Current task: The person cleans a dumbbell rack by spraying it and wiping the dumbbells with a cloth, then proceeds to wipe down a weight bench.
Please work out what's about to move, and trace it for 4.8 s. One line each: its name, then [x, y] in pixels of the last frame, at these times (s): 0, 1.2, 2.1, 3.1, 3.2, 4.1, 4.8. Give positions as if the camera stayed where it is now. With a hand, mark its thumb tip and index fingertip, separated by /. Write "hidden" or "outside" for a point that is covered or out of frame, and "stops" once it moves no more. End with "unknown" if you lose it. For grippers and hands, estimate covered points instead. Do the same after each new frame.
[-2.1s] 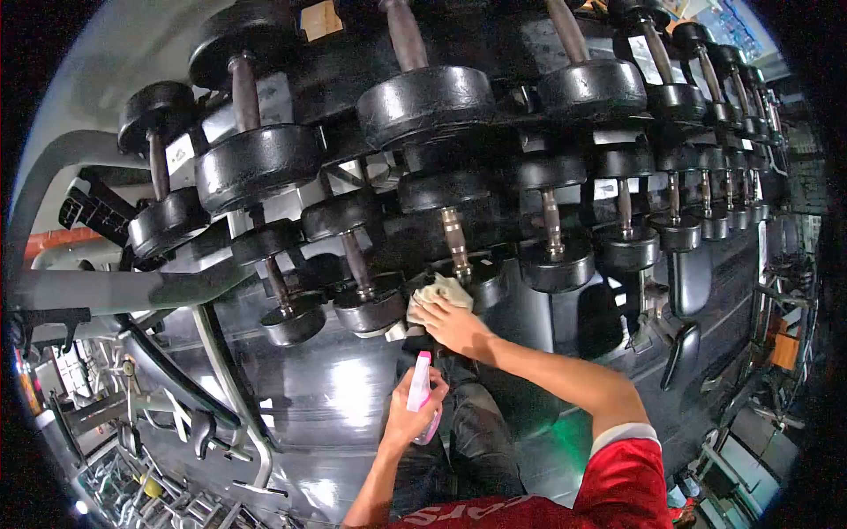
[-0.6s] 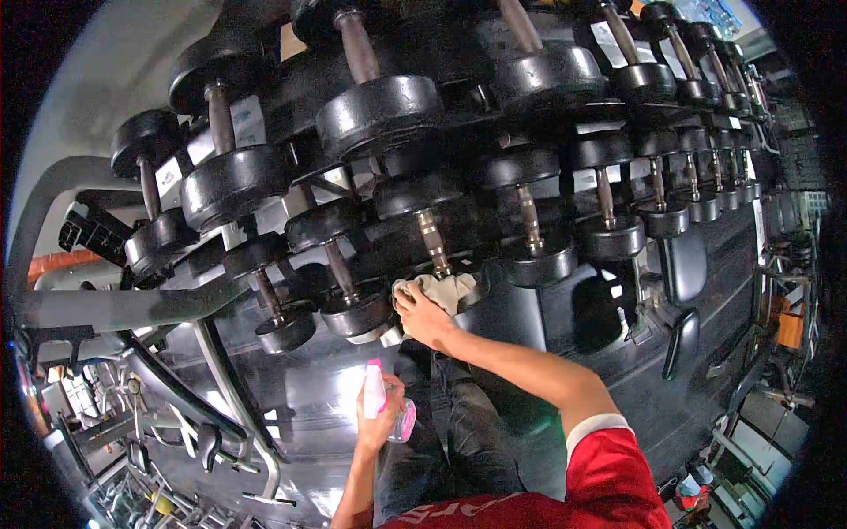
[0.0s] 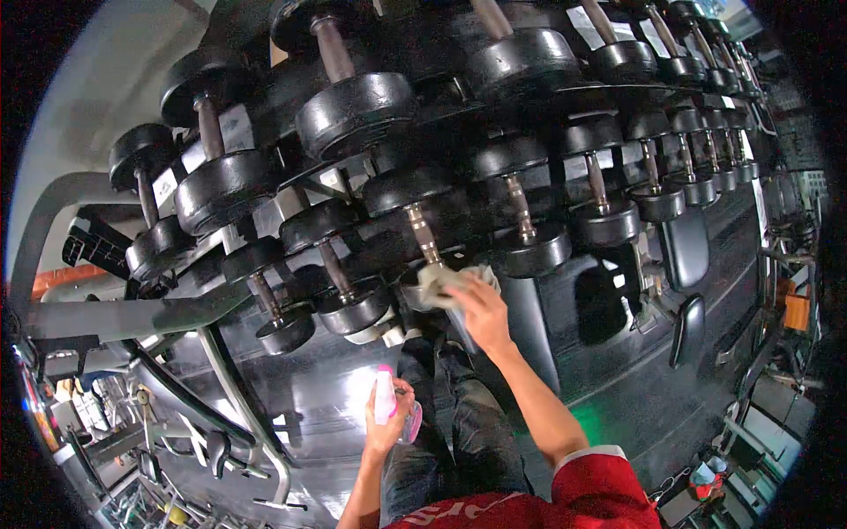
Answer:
pink and white spray bottle: [394, 406] [390, 408] [375, 402] [386, 489] [389, 496] outside outside
beige cleaning cloth: [447, 286] [458, 313] [411, 311] [580, 419] [585, 439] outside outside
left hand: [411, 394]/[404, 386] [407, 397]/[398, 388] [392, 392]/[384, 384] [411, 478]/[403, 468] [413, 485]/[404, 474] outside outside
right hand: [467, 301]/[459, 288] [465, 298]/[457, 293] [429, 294]/[427, 289] [619, 424]/[585, 392] [625, 444]/[591, 409] outside/[537, 524] outside

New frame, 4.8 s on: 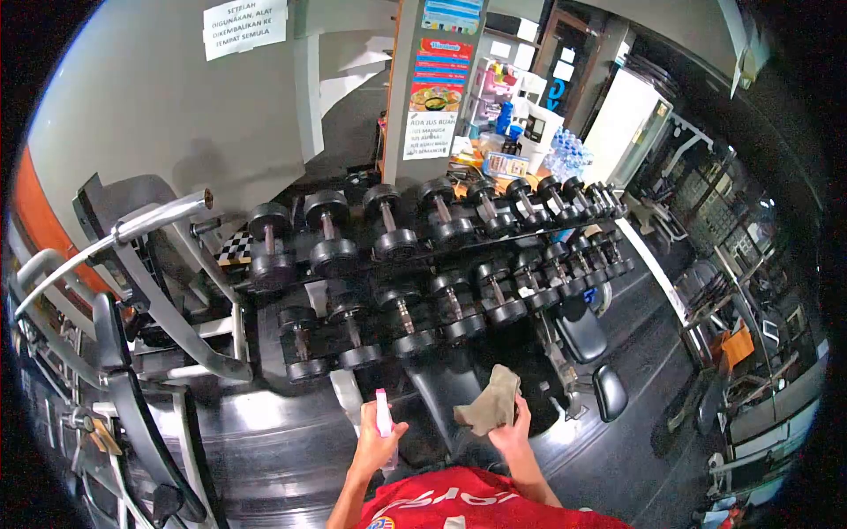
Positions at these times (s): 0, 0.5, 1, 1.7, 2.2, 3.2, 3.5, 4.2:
pink and white spray bottle: [386, 430] [388, 404] [464, 323] [438, 262] [435, 202] [443, 210] [452, 222] [453, 222]
beige cleaning cloth: [490, 402] [522, 373] [535, 288] [491, 253] [488, 218] [439, 175] [425, 188] [447, 182]
left hand: [404, 427]/[387, 408] [401, 408]/[393, 391] [471, 316]/[457, 311] [446, 255]/[437, 249] [444, 194]/[438, 195] [452, 197]/[446, 204] [464, 214]/[456, 217] [464, 216]/[455, 219]
right hand: [519, 394]/[507, 386] [548, 366]/[533, 358] [553, 277]/[536, 270] [503, 242]/[486, 240] [500, 209]/[486, 210] [440, 182]/[436, 174] [413, 201]/[410, 201] [451, 189]/[447, 185]

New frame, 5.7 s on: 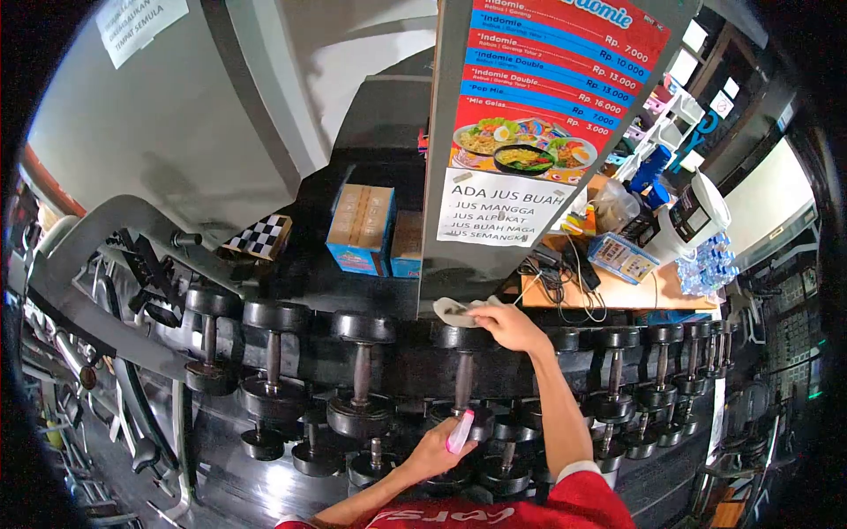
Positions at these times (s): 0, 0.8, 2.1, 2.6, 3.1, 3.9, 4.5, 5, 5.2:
pink and white spray bottle: [457, 440] [426, 461] [418, 464] [408, 458] [407, 455] [425, 447] [431, 456] [436, 468] [427, 474]
beige cleaning cloth: [462, 312] [483, 362] [508, 364] [475, 367] [468, 325] [501, 322] [525, 394] [463, 368] [453, 388]
left hand: [476, 443]/[467, 420] [447, 455]/[442, 432] [441, 456]/[435, 441] [429, 450]/[425, 437] [428, 448]/[424, 440] [450, 453]/[448, 438] [460, 452]/[449, 436] [464, 462]/[456, 450] [456, 469]/[447, 457]
right hand: [477, 323]/[467, 314] [503, 352]/[495, 346] [513, 362]/[518, 348] [503, 371]/[509, 351] [436, 348]/[427, 336] [503, 343]/[505, 327] [539, 395]/[542, 382] [478, 390]/[473, 378] [459, 400]/[445, 395]

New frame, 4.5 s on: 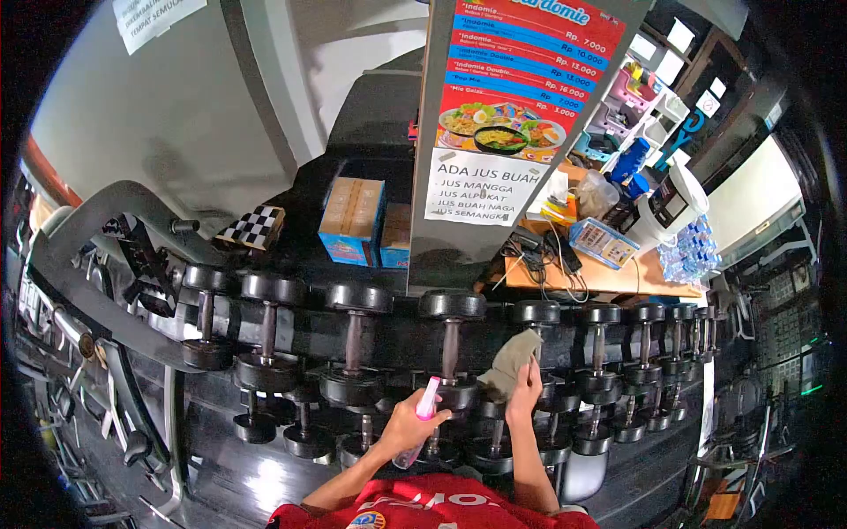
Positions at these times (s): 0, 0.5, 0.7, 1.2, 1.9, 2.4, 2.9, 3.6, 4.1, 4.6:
pink and white spray bottle: [420, 419] [425, 431] [417, 437] [403, 443] [397, 446] [388, 443] [393, 435] [396, 446] [386, 457] [389, 470]
beige cleaning cloth: [510, 364] [449, 334] [440, 355] [449, 340] [440, 373] [429, 366] [458, 374] [479, 385] [443, 385] [485, 380]
left hand: [448, 414]/[437, 400] [452, 425]/[444, 413] [444, 431]/[435, 420] [429, 436]/[419, 427] [422, 436]/[414, 426] [412, 433]/[404, 422] [417, 426]/[410, 416] [418, 437]/[410, 425] [408, 446]/[400, 434] [414, 463]/[408, 452]
right hand: [523, 363]/[526, 353] [464, 356]/[459, 344] [446, 366]/[432, 362] [456, 351]/[446, 343] [443, 379]/[436, 375] [411, 378]/[408, 373] [477, 378]/[460, 371] [470, 375]/[458, 367] [436, 387]/[421, 380] [501, 389]/[505, 373]

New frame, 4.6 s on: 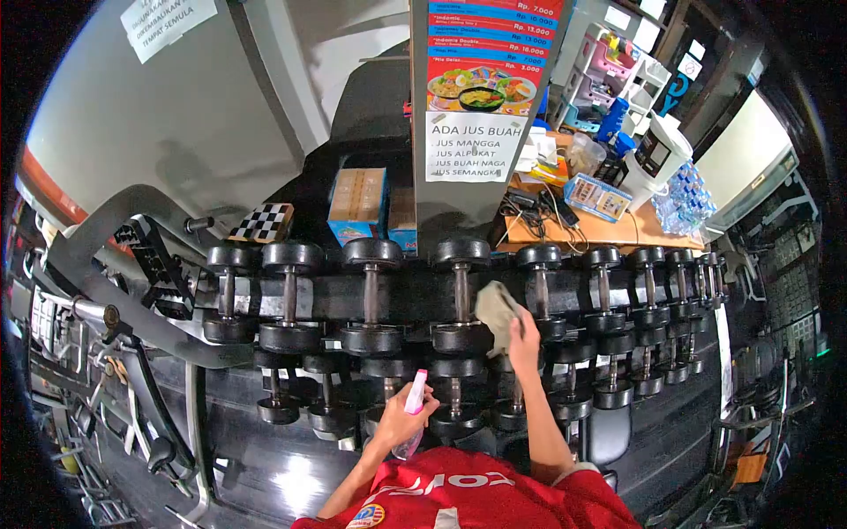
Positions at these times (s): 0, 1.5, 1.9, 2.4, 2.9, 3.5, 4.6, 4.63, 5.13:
pink and white spray bottle: [412, 411] [392, 406] [401, 398] [380, 399] [381, 407] [379, 411] [396, 407] stops
beige cleaning cloth: [496, 315] [450, 335] [484, 356] [458, 334] [493, 323] [445, 323] [495, 338] [497, 340] [461, 361]
left hand: [436, 401]/[429, 392] [416, 394]/[411, 387] [425, 389]/[419, 379] [398, 386]/[393, 377] [400, 394]/[395, 385] [400, 400]/[394, 389] [414, 397]/[409, 385] stops
right hand: [512, 320]/[514, 307] [456, 354]/[445, 348] [500, 350]/[501, 339] [461, 350]/[443, 343] [499, 329]/[497, 319] [426, 356]/[425, 352] [499, 351]/[503, 338] [501, 350]/[507, 338] [492, 353]/[482, 345]

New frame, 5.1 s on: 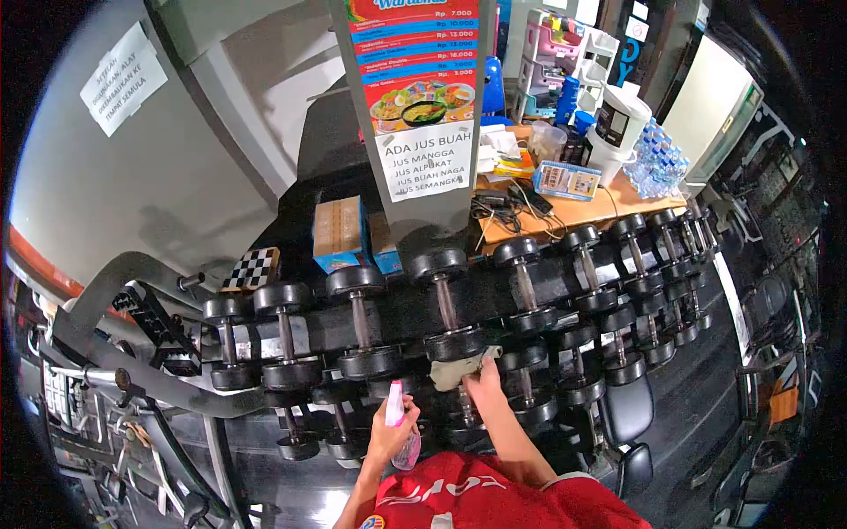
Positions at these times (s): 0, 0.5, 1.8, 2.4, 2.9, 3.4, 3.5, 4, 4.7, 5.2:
pink and white spray bottle: [400, 423] [392, 425] [388, 421] [391, 426] [388, 432] [387, 427] [388, 428] [392, 436] [398, 451] [427, 440]
beige cleaning cloth: [459, 368] [470, 379] [459, 373] [444, 344] [447, 341] [457, 346] [470, 344] [487, 352] [473, 409] [511, 426]
left hand: [416, 410]/[410, 401] [409, 411]/[402, 402] [408, 410]/[401, 400] [413, 414]/[406, 404] [407, 419]/[400, 409] [409, 417]/[402, 408] [410, 418]/[403, 408] [413, 425]/[399, 411] [414, 450]/[408, 427] [439, 437]/[436, 416]
right hand: [488, 354]/[477, 348] [475, 368]/[469, 364] [475, 368]/[462, 358] [441, 363]/[423, 355] [425, 365]/[423, 362] [478, 358]/[462, 347] [484, 359]/[476, 343] [494, 351]/[496, 341] [492, 399]/[479, 396] [530, 423]/[515, 415]

